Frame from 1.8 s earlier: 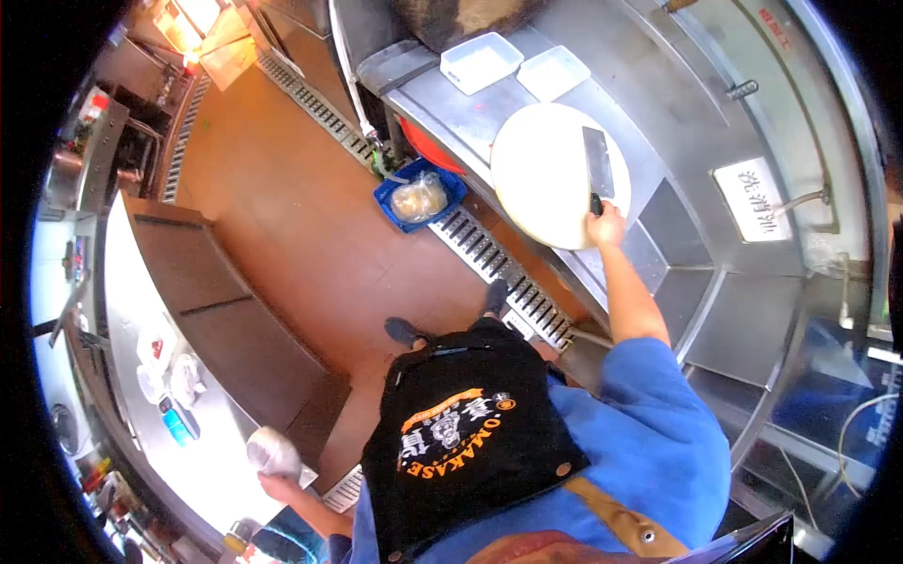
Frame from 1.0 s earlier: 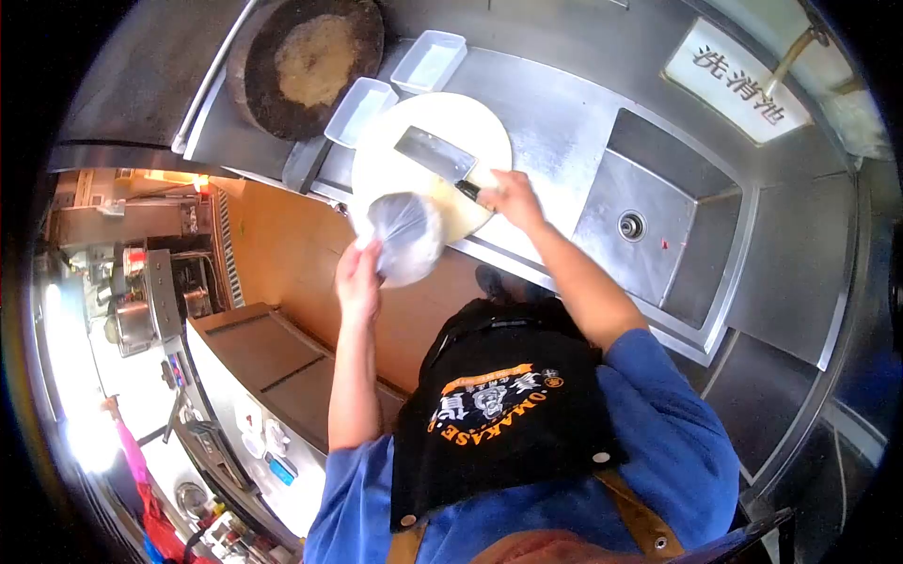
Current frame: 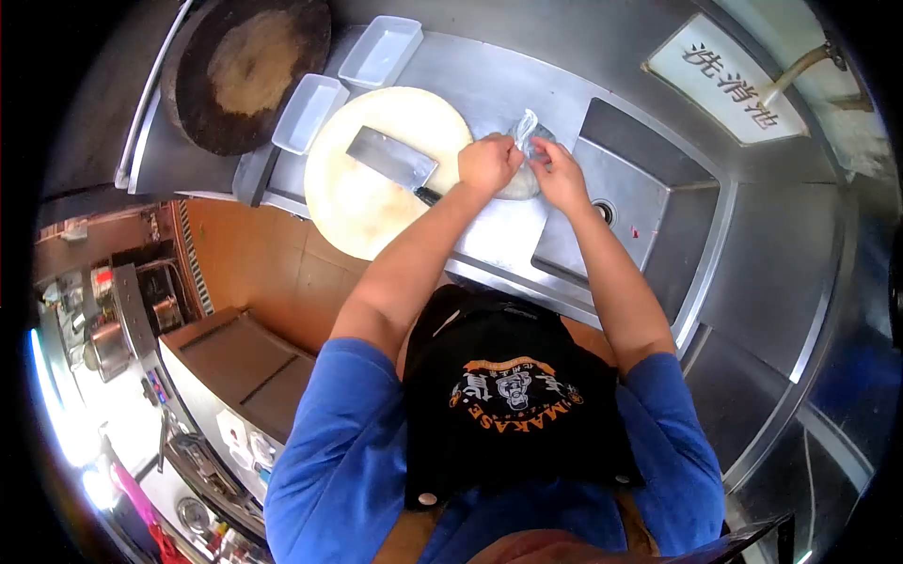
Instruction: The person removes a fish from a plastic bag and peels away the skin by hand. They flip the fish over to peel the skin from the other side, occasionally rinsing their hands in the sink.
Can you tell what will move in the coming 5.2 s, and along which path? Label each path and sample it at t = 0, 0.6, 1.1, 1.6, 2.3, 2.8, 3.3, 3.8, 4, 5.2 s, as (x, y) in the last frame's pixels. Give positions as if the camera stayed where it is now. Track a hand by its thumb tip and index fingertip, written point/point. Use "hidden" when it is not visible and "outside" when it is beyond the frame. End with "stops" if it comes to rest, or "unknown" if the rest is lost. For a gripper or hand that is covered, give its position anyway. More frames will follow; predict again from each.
clear plastic bag: (522, 155) (527, 171) (526, 175) (527, 158) (549, 139) (536, 170) (535, 180) (569, 85) (528, 75) (545, 114)
grey and white fish: (519, 172) (521, 183) (522, 193) (524, 166) (545, 152) (534, 158) (560, 116) (561, 79) (535, 152) (512, 189)
left hand: (517, 149)/(509, 154) (525, 175)/(527, 154) (527, 172)/(523, 164) (458, 161)/(462, 145) (535, 166)/(536, 161) (520, 196)/(513, 180) (542, 91)/(539, 79) (535, 74)/(529, 40) (518, 155)/(512, 138) (512, 229)/(508, 224)
right hand: (534, 162)/(535, 140) (544, 158)/(541, 151) (559, 149)/(559, 142) (605, 139)/(605, 139) (566, 164)/(561, 147) (553, 206)/(565, 173) (564, 191)/(560, 162) (555, 119)/(556, 97) (564, 123)/(567, 104) (521, 240)/(524, 238)

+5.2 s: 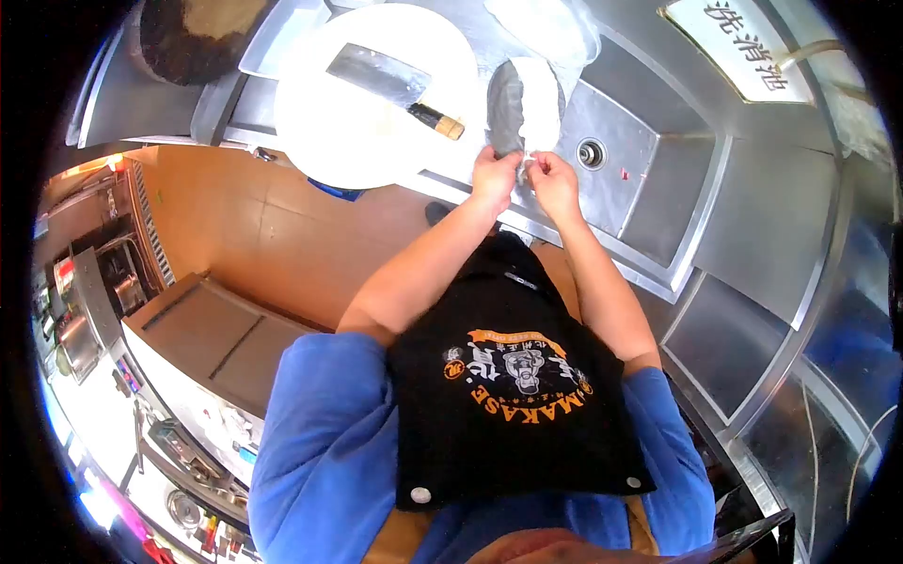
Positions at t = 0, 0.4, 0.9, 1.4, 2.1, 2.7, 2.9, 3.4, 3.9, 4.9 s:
left hand: (520, 153)/(514, 147) (514, 154)/(508, 152) (526, 161)/(513, 155) (506, 158)/(505, 155) (521, 165)/(504, 150) (518, 158)/(516, 155) (525, 166)/(513, 158) (525, 169)/(521, 167) (516, 174)/(516, 167) (521, 162)/(519, 158)
right hand: (530, 164)/(531, 163) (530, 158)/(531, 161) (525, 167)/(520, 169) (523, 165)/(519, 166) (524, 169)/(531, 167) (521, 173)/(534, 178) (522, 175)/(533, 180) (527, 179)/(533, 178) (527, 179)/(529, 181) (546, 167)/(556, 176)

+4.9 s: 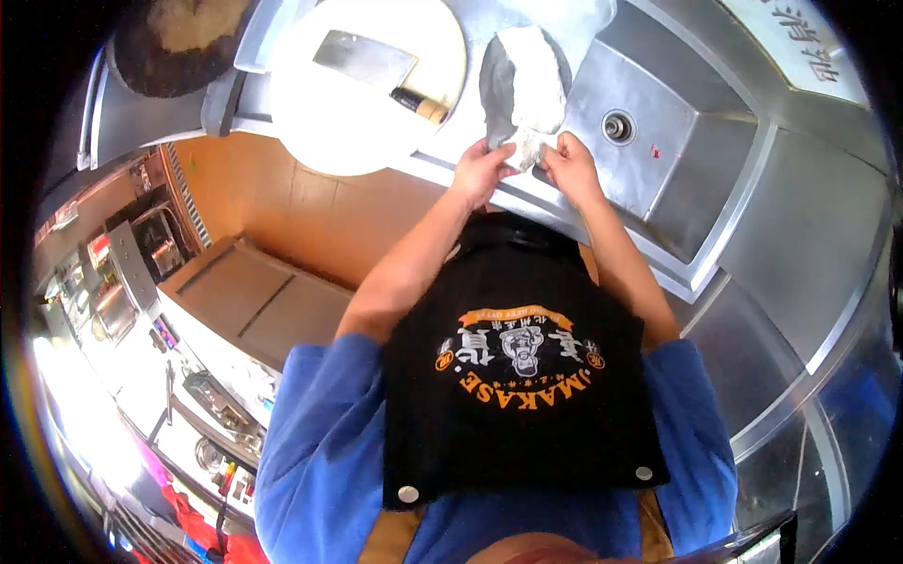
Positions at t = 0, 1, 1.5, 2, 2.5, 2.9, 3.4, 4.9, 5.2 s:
left hand: (511, 145)/(513, 139) (489, 140)/(480, 140) (508, 143)/(513, 139) (523, 151)/(512, 145) (511, 149)/(508, 140) (517, 155)/(514, 139) (525, 138)/(522, 133) (479, 142)/(476, 136) (491, 136)/(497, 132)
right hand: (542, 149)/(553, 159) (601, 21)/(596, 4) (520, 164)/(532, 155) (529, 166)/(536, 165) (535, 136)/(539, 131) (523, 139)/(532, 139) (527, 141)/(534, 143) outside (584, 14)/outside

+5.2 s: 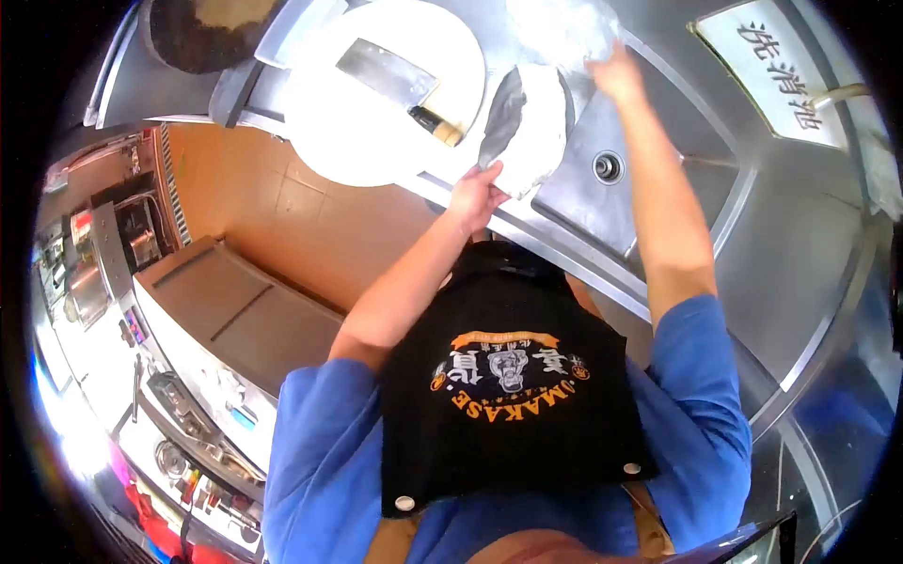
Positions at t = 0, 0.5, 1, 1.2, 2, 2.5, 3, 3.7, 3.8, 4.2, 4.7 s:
left hand: (499, 165)/(503, 162) (531, 175)/(525, 170) (507, 169)/(509, 168) (511, 172)/(514, 172) (504, 172)/(502, 170) (532, 188)/(525, 188) (523, 191)/(519, 185) (486, 171)/(490, 172) (486, 172)/(488, 174) (494, 160)/(495, 168) (517, 188)/(501, 169)
right hand: (597, 60)/(615, 44) (541, 200)/(547, 197) (579, 192)/(581, 190) (552, 194)/(554, 189) (551, 198)/(548, 195) (527, 200)/(532, 205) (533, 196)/(538, 206) (752, 84)/(753, 63) (659, 30)/(663, 23) (527, 182)/(524, 165) (523, 182)/(524, 174)

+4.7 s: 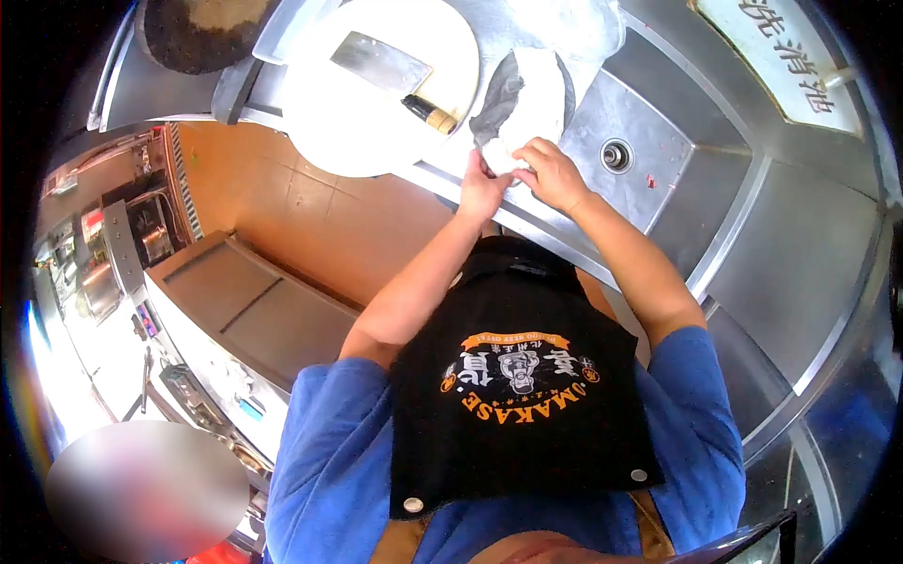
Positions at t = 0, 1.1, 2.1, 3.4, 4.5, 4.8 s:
left hand: (515, 174)/(498, 156) (507, 176)/(501, 172) (525, 173)/(520, 163) (534, 174)/(529, 159) (525, 168)/(526, 164) (519, 169)/(520, 156)
right hand: (521, 168)/(521, 160) (633, 45)/(635, 50) (540, 183)/(540, 194) (542, 185)/(540, 193) (538, 181)/(541, 185) (552, 176)/(555, 179)

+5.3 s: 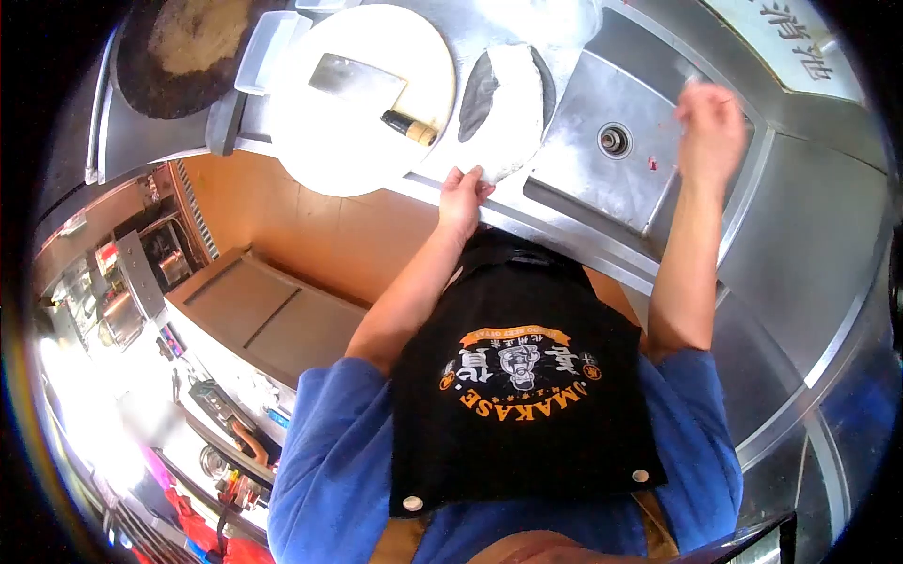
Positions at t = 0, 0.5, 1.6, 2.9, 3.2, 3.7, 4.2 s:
grey and white fish: (506, 107) (503, 113) (504, 113) (497, 110) (500, 111) (496, 115) (488, 111)
left hand: (475, 167)/(475, 168) (491, 169)/(484, 164) (493, 178)/(489, 176) (494, 175)/(487, 159) (500, 183)/(496, 165) (489, 184)/(486, 160) (472, 190)/(480, 159)
right hand: (694, 86)/(697, 92) (550, 112)/(560, 122) (558, 168)/(553, 163) (506, 175)/(509, 168) (511, 179)/(517, 175) (529, 156)/(526, 153) (494, 167)/(499, 163)

